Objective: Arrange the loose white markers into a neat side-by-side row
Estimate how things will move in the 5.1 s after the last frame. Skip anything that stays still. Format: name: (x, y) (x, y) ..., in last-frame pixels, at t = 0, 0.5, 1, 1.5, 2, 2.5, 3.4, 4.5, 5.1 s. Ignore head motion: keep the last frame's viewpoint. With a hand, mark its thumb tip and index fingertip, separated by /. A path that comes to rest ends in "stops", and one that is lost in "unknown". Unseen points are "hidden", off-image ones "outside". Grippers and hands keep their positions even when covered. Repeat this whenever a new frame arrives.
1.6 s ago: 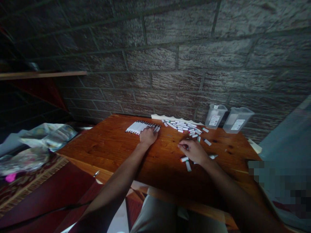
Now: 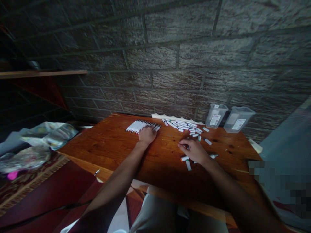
white marker: hidden hidden hidden hidden hidden hidden hidden (198, 131) (176, 137)
left hand: (155, 131)/(154, 130) (160, 129)/(160, 129) (164, 129)/(161, 134) (163, 128)/(161, 133) (165, 130)/(164, 132) (165, 130)/(165, 132) (166, 132)/(166, 132) (167, 134)/(168, 136) (168, 134)/(168, 134)
right hand: (180, 145)/(178, 147) (180, 145)/(178, 147) (180, 144)/(178, 145) (179, 144)/(177, 147) (182, 145)/(179, 145) (189, 139)/(187, 137) (199, 132)/(198, 130) (202, 133)/(201, 133) (183, 140)/(179, 137)

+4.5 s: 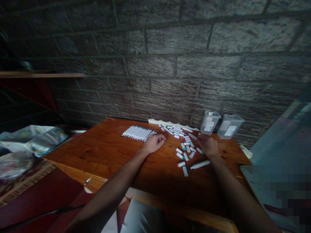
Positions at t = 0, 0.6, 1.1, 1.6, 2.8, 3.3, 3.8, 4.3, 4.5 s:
white marker: (193, 137) (173, 143) (170, 150) (159, 148) (156, 138) (154, 135) (156, 136) (154, 135) (157, 136)
left hand: (164, 140)/(164, 142) (165, 139)/(165, 140) (168, 143)/(167, 144) (163, 141)/(164, 141) (156, 139)/(156, 139) (154, 136)/(152, 137) (156, 136)/(155, 138) (153, 136)/(153, 137) (156, 137)/(156, 138)
right hand: (198, 139)/(197, 138) (179, 146)/(176, 143) (182, 144)/(179, 143) (180, 152)/(178, 152) stops

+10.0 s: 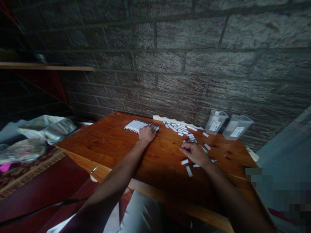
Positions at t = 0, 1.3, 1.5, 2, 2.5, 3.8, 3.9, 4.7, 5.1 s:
white marker: hidden hidden hidden hidden (175, 133) (171, 127) (167, 133) (163, 134) (167, 139)
left hand: (155, 130)/(153, 130) (171, 137)/(174, 133) (173, 134)/(178, 131) (174, 134)/(179, 134) (172, 134)/(174, 133) (170, 132)/(171, 132) (166, 135)/(166, 137) (159, 136)/(160, 136) (161, 137)/(166, 137)
right hand: (181, 149)/(180, 150) (185, 145)/(183, 145) stops

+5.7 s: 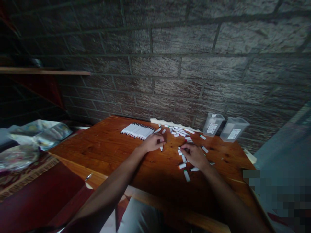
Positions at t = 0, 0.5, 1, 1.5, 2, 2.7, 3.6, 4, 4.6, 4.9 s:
white marker: (161, 147) (158, 135) (158, 135) (157, 133) (161, 137) (157, 135) stops
left hand: (164, 143)/(164, 144) (158, 136)/(157, 136) (159, 135)/(155, 137) (155, 135)/(153, 135) (159, 138)/(161, 139) (156, 137)/(155, 138) (155, 134)/(154, 136) stops

